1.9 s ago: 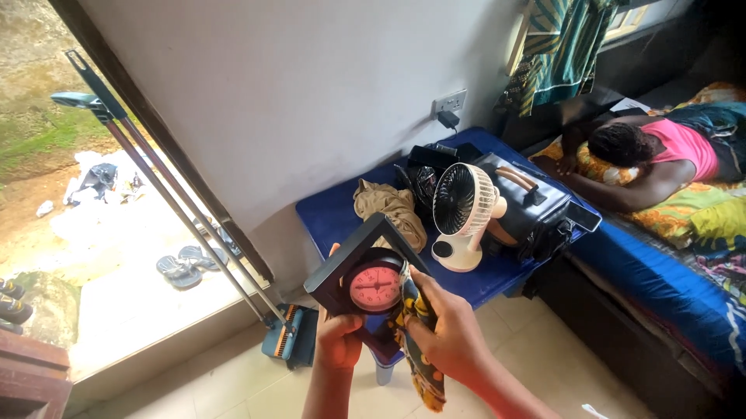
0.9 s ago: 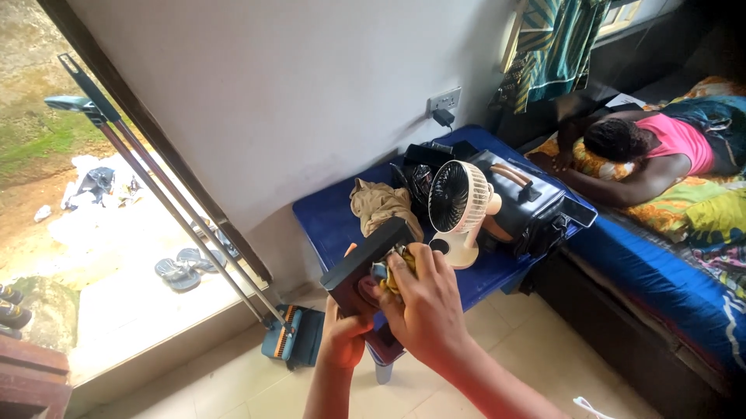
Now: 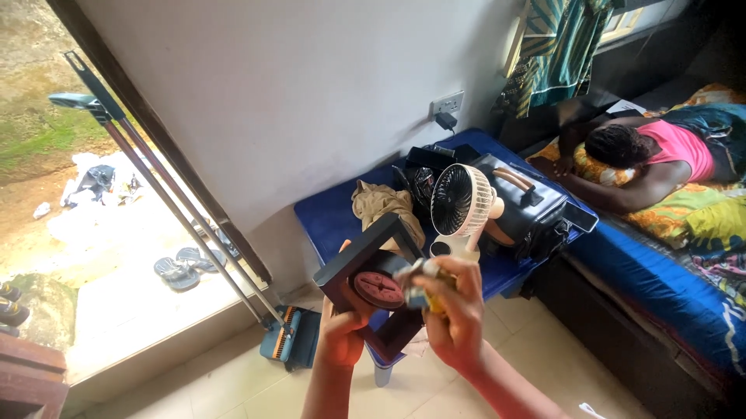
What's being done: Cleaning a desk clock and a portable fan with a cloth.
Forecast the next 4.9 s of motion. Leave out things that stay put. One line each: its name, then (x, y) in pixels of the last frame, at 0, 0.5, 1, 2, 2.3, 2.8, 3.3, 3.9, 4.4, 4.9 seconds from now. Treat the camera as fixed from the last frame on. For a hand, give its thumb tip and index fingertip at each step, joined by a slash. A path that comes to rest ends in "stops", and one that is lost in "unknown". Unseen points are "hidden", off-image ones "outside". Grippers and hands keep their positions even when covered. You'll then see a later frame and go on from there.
black square-framed desk clock: (375, 287) (368, 283) (360, 277) (372, 277) (368, 276) (365, 278) (379, 288) (380, 288) (368, 284) (367, 280)
yellow patterned cleaning cloth: (424, 287) (398, 273) (398, 291) (423, 311) (412, 308) (421, 313) (412, 262) (415, 257) (416, 352) (422, 352)
left hand: (355, 325)/(352, 241) (354, 320)/(344, 244) (347, 316)/(326, 240) (357, 321)/(348, 237) (354, 318)/(339, 240) (346, 322)/(338, 238) (365, 327)/(366, 248) (362, 327)/(363, 248) (354, 327)/(343, 245) (355, 325)/(339, 241)
right hand: (433, 300)/(418, 280) (395, 293)/(406, 250) (405, 304)/(404, 284) (425, 279)/(429, 268) (413, 299)/(412, 271) (422, 305)/(403, 282) (415, 276)/(404, 249) (418, 288)/(411, 262) (402, 311)/(394, 300) (404, 309)/(397, 288)

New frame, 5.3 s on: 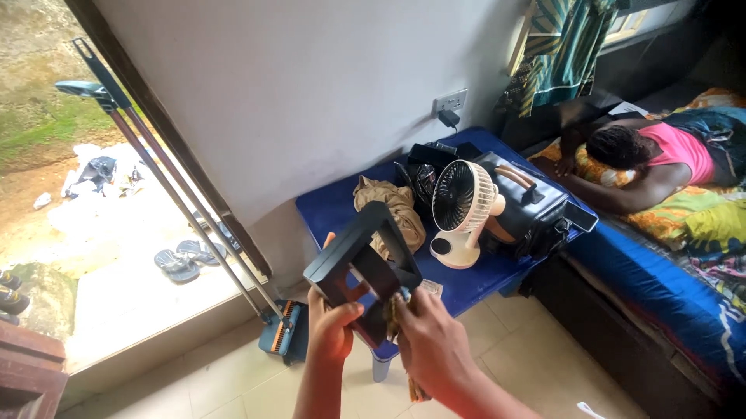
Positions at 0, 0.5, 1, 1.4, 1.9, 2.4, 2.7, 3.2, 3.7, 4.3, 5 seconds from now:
black square-framed desk clock: (367, 274) (375, 272) (375, 276) (364, 269) (368, 264) (398, 260) (393, 267) (399, 276) (403, 303) (386, 282) (389, 282)
yellow patterned cleaning cloth: (402, 332) (398, 361) (413, 362) (431, 325) (411, 317) (455, 288) (454, 241) (443, 223) (416, 234) (416, 234) (422, 257)
left hand: (356, 315)/(335, 237) (365, 319)/(354, 241) (361, 315)/(348, 239) (350, 304)/(324, 237) (364, 298)/(325, 242) (347, 283)/(337, 234) (372, 281)/(354, 249) (328, 272)/(348, 256) (386, 312)/(386, 277) (370, 302)/(362, 258) (379, 302)/(367, 257)
right hand: (404, 334)/(396, 303) (385, 334)/(384, 326) (390, 339)/(379, 340) (425, 300)/(409, 296) (389, 299)/(393, 286) (434, 263)/(433, 242) (435, 266)/(433, 240) (439, 262)/(437, 225) (424, 274)/(407, 230) (429, 257)/(421, 234) (417, 282)/(414, 261)

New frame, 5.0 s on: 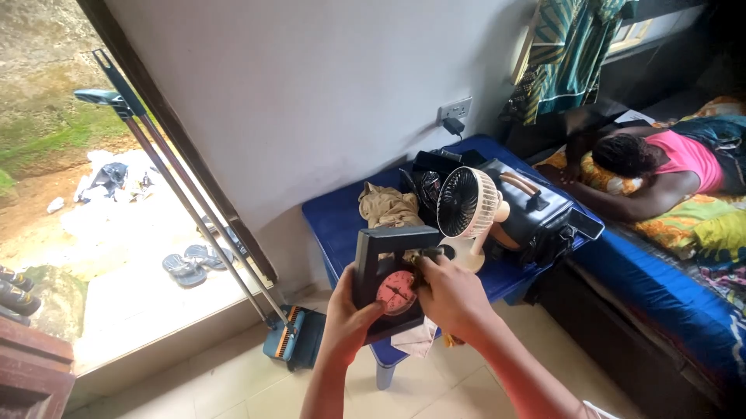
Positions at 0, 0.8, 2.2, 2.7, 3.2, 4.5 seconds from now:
black square-framed desk clock: (395, 286) (388, 275) (398, 285) (377, 275) stops
yellow patterned cleaning cloth: (428, 261) (436, 298) (444, 256) (434, 349) (422, 336) (424, 303)
left hand: (385, 306)/(372, 261) (384, 294)/(367, 253) (390, 305)/(378, 269) (366, 295)/(354, 255) (366, 286)/(350, 257) (365, 294)/(345, 254)
right hand: (422, 286)/(419, 265) (433, 281)/(424, 263) (426, 278)/(422, 254) (405, 307)/(399, 300) (400, 320)/(397, 302) (406, 282)/(414, 288)

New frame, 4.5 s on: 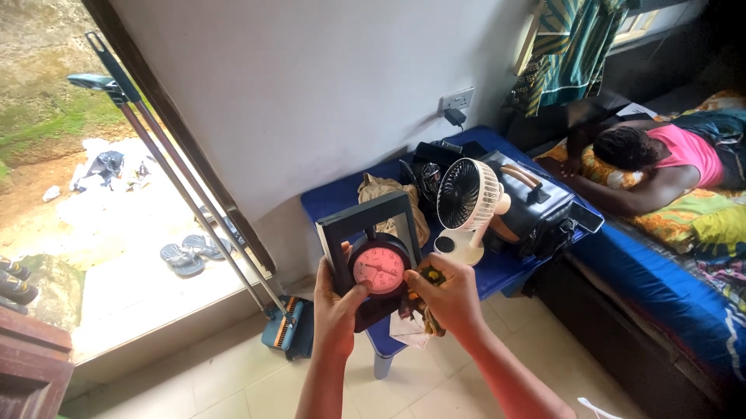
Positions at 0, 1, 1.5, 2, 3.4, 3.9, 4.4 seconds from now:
black square-framed desk clock: (374, 263) (411, 262) (412, 288) (381, 274) (348, 256) (375, 257) (389, 218)
yellow patterned cleaning cloth: (424, 296) (360, 241) (386, 229) (420, 231) (397, 254) (373, 216) (421, 187)
left hand: (365, 286)/(345, 246) (390, 289)/(376, 256) (404, 304)/(387, 259) (369, 291)/(359, 251) (322, 252)/(303, 219) (376, 252)/(365, 238) (367, 217)/(367, 214)
right hand: (406, 275)/(414, 280) (370, 285)/(349, 257) (393, 216)/(395, 222) (427, 212)/(417, 205) (381, 258)/(384, 225) (356, 234)/(370, 198) (410, 183)/(419, 171)

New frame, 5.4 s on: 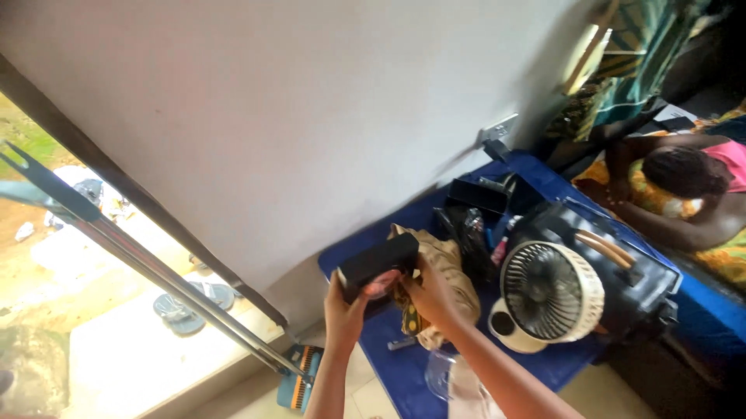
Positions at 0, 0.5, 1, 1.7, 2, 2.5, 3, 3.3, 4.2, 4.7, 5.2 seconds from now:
black square-framed desk clock: (378, 270) (366, 257) (364, 260) (361, 265) (360, 262) (344, 255) stops
yellow patterned cleaning cloth: (410, 305) (393, 287) (392, 285) (388, 288) (391, 288) (411, 303) (498, 318) (569, 295) (558, 310) (560, 310) (571, 313)
left hand: (370, 285)/(355, 269) (358, 274)/(340, 260) (359, 278)/(345, 267) (359, 286)/(344, 270) (355, 286)/(330, 261) (372, 304)/(369, 294) (465, 300)/(466, 289) (507, 305)/(487, 286) (505, 308)/(494, 293) (505, 308)/(487, 294) (494, 320)/(487, 295)
right hand: (403, 276)/(406, 258) (391, 263)/(392, 253) (385, 263)/(386, 251) (380, 265)/(385, 247) (388, 265)/(399, 247) (413, 277)/(415, 264) (491, 282)/(497, 271) (546, 278)/(586, 260) (540, 299)/(580, 272) (541, 295)/(580, 277) (555, 297)/(586, 279)

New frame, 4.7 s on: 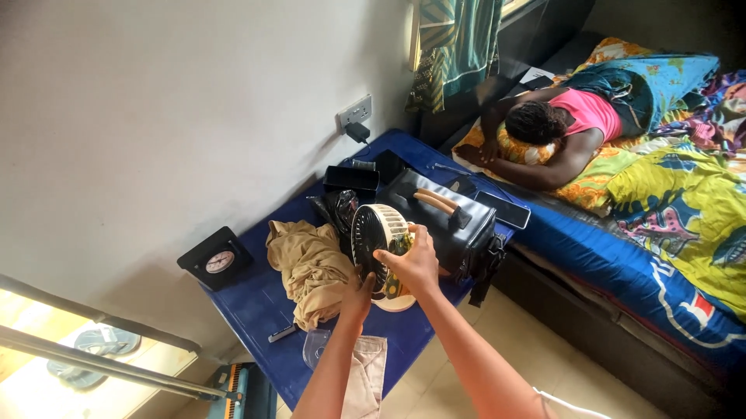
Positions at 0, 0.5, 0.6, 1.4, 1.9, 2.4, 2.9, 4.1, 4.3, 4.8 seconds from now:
yellow patterned cleaning cloth: (397, 263) (405, 262) (410, 259) (433, 296) (361, 297) (336, 371) outside outside outside outside
cream portable fan: (384, 256) (384, 257) (383, 257) (357, 319) (351, 352) (352, 385) (388, 416) outside outside outside
left hand: (372, 275)/(361, 266) (367, 288)/(359, 267) (362, 292)/(352, 268) (366, 327)/(370, 314) (351, 349)/(355, 332) (357, 385)/(362, 362) (385, 401)/(397, 386) outside outside outside
right hand: (378, 254)/(411, 229) (388, 252)/(415, 229) (393, 249)/(417, 227) (412, 252)/(411, 248) (361, 317)/(364, 295) (329, 402)/(324, 367) outside outside outside outside

